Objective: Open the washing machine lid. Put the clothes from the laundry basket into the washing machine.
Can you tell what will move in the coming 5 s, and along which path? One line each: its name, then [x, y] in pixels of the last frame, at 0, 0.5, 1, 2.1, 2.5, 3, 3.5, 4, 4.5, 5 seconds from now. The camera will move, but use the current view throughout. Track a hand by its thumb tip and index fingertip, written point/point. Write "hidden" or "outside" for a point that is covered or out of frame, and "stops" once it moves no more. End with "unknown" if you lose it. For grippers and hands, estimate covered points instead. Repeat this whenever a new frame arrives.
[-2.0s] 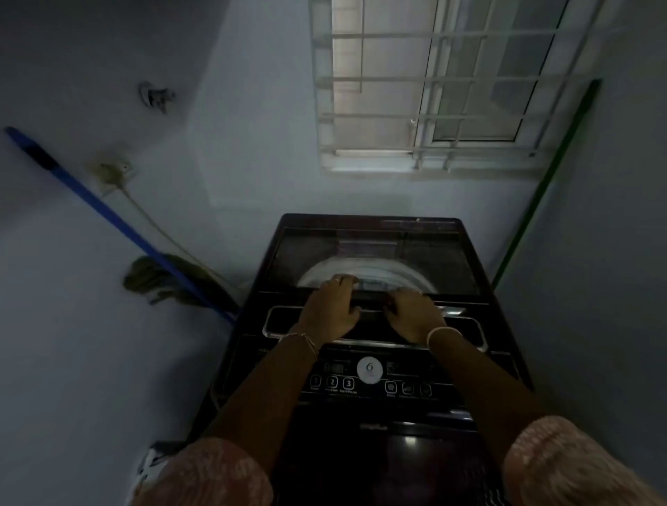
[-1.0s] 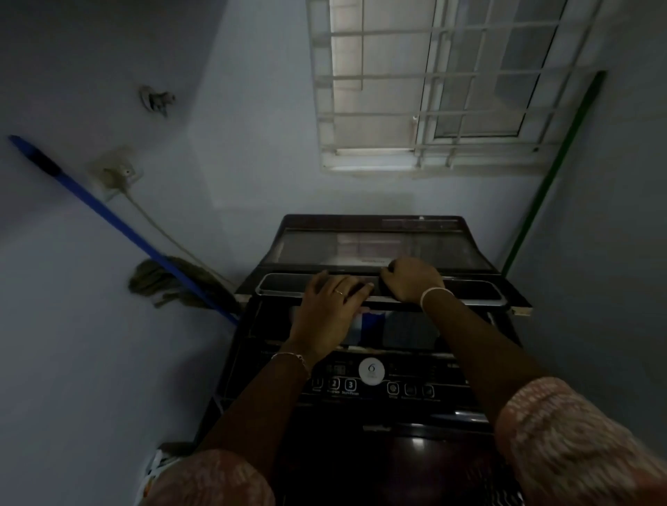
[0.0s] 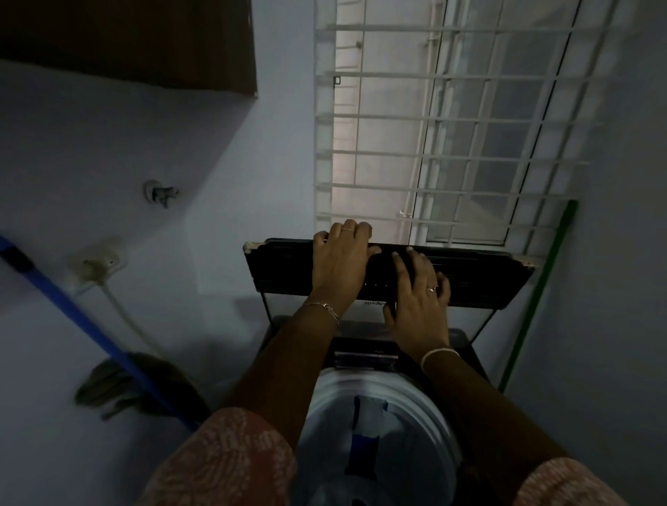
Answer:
glass washing machine lid: [381, 297] [381, 282] [381, 288] [375, 275] [370, 267] stops
left hand: [375, 244]/[364, 233] [359, 244]/[357, 213] [359, 242]/[356, 207] [364, 273]/[355, 231] [371, 343]/[355, 287] [391, 450]/[380, 384] outside outside outside outside
right hand: [387, 310]/[400, 258] [379, 257]/[392, 217] [371, 244]/[385, 206] [378, 264]/[386, 225] [388, 327]/[393, 278] [417, 460]/[420, 414] outside outside outside outside

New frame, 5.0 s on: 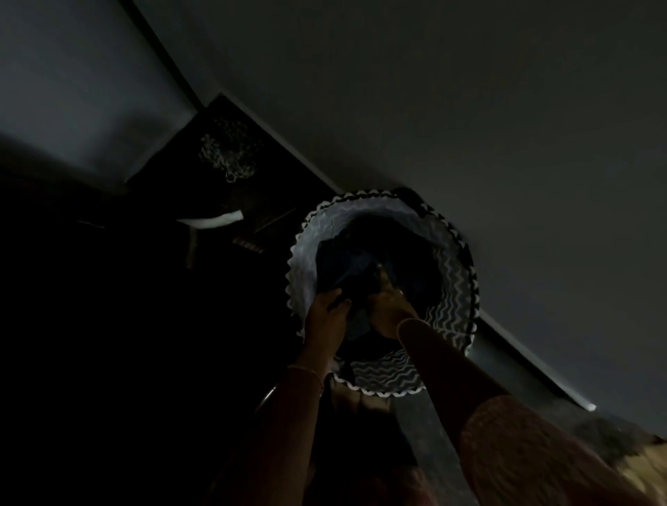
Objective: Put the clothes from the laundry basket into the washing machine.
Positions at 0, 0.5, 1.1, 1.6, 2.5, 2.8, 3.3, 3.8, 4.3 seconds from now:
navy striped garment: [370, 269] [371, 277] [371, 283] [401, 244] [379, 52] outside outside hidden hidden
left hand: [347, 308]/[342, 300] [342, 310]/[341, 298] [386, 356]/[348, 281] [470, 431]/[329, 209] unknown
right hand: [367, 309]/[362, 302] [358, 297]/[360, 291] [394, 308]/[374, 294] unknown

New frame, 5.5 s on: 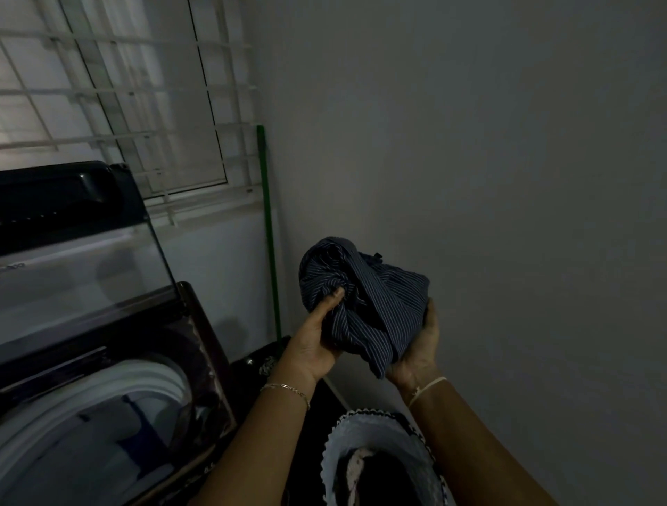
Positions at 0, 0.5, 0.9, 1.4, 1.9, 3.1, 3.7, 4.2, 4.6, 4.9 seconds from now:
navy striped garment: [367, 300] [343, 312] [244, 350] [51, 428] [55, 458] hidden hidden hidden hidden hidden
left hand: [346, 292]/[356, 288] [324, 319]/[329, 306] [210, 370]/[229, 350] outside/[2, 404] outside/[17, 450] [49, 409]/[69, 401] [284, 356]/[297, 357] [355, 400]/[366, 404] [357, 448]/[367, 452] [358, 481]/[363, 484]
right hand: [424, 296]/[380, 286] [399, 295]/[353, 289] [305, 324]/[270, 322] [141, 351]/[95, 366] [111, 398]/[95, 416] [108, 387]/[88, 393] [326, 352]/[311, 353] [416, 429]/[404, 426] [408, 485]/[398, 491] [384, 501]/outside

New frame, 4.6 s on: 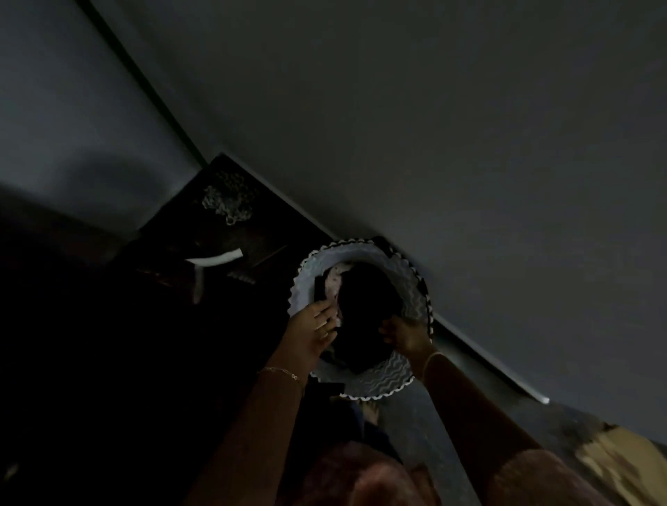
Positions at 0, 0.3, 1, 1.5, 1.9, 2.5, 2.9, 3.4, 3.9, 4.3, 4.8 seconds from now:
plain dark garment: [367, 313] [367, 313] [367, 303] [359, 296] [357, 314] [368, 336] [355, 303] [344, 209] hidden hidden hidden
left hand: [322, 308]/[336, 303] [334, 317]/[340, 316] [347, 310]/[350, 311] [329, 306]/[340, 304] [332, 292]/[352, 308] [367, 302]/[390, 315] [341, 330]/[351, 304] unknown
right hand: [390, 319]/[379, 329] [365, 322]/[366, 325] [347, 314]/[364, 314] [386, 282]/[367, 292] [409, 268]/[365, 275] [484, 278]/[381, 288] [455, 307]/[430, 273] [294, 344]/[433, 134] unknown

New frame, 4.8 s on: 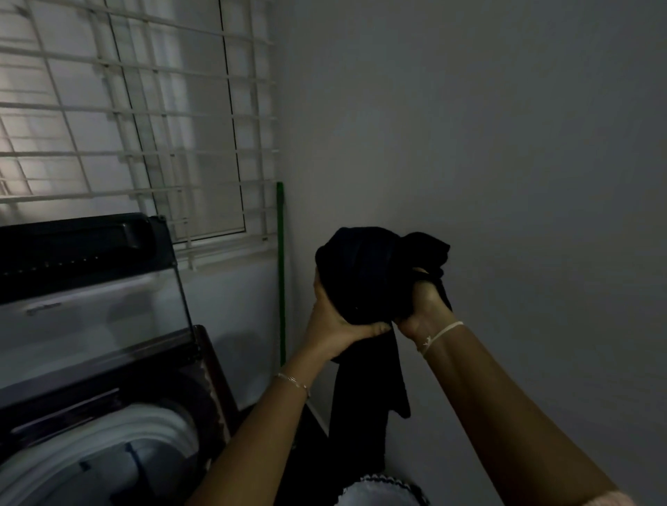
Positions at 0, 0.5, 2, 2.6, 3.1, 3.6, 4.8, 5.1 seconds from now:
plain dark garment: [373, 287] [357, 267] [340, 289] [320, 276] [310, 267] [313, 266] [341, 291] [338, 308]
left hand: [391, 331]/[331, 264] [355, 283]/[321, 247] [342, 268]/[334, 269] [304, 265]/[323, 263] [289, 252]/[311, 252] [287, 253]/[307, 253] [324, 285]/[334, 290] [330, 292]/[341, 296]
right hand: [406, 266]/[381, 263] [378, 289]/[371, 294] [348, 269]/[358, 257] [317, 374]/[344, 322] [351, 373]/[332, 384] [335, 374]/[332, 377] [359, 238]/[346, 251] [341, 262]/[349, 261]

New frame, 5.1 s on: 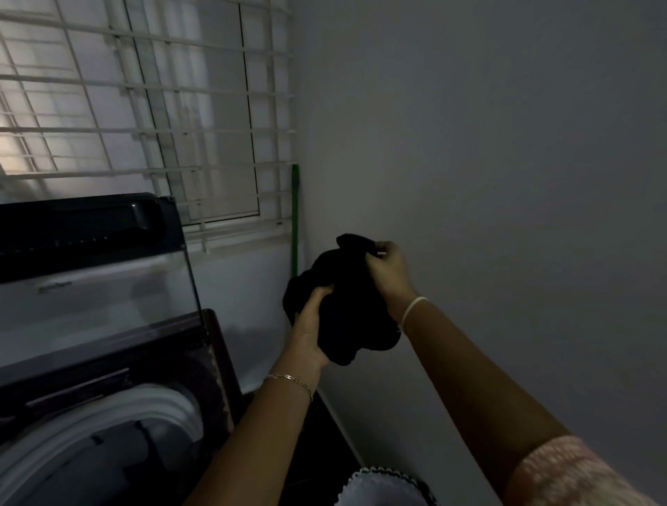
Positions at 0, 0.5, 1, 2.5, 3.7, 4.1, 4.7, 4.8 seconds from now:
plain dark garment: [349, 303] [276, 341] [84, 412] outside hidden hidden hidden hidden
left hand: [342, 285]/[353, 289] [262, 307]/[295, 313] [70, 377]/[115, 379] [16, 504]/[35, 503] [386, 460]/[397, 468] [366, 489]/[367, 497] outside outside
right hand: [355, 253]/[364, 253] [273, 307]/[291, 286] [68, 391]/[96, 346] outside [441, 482]/[434, 481] outside outside outside

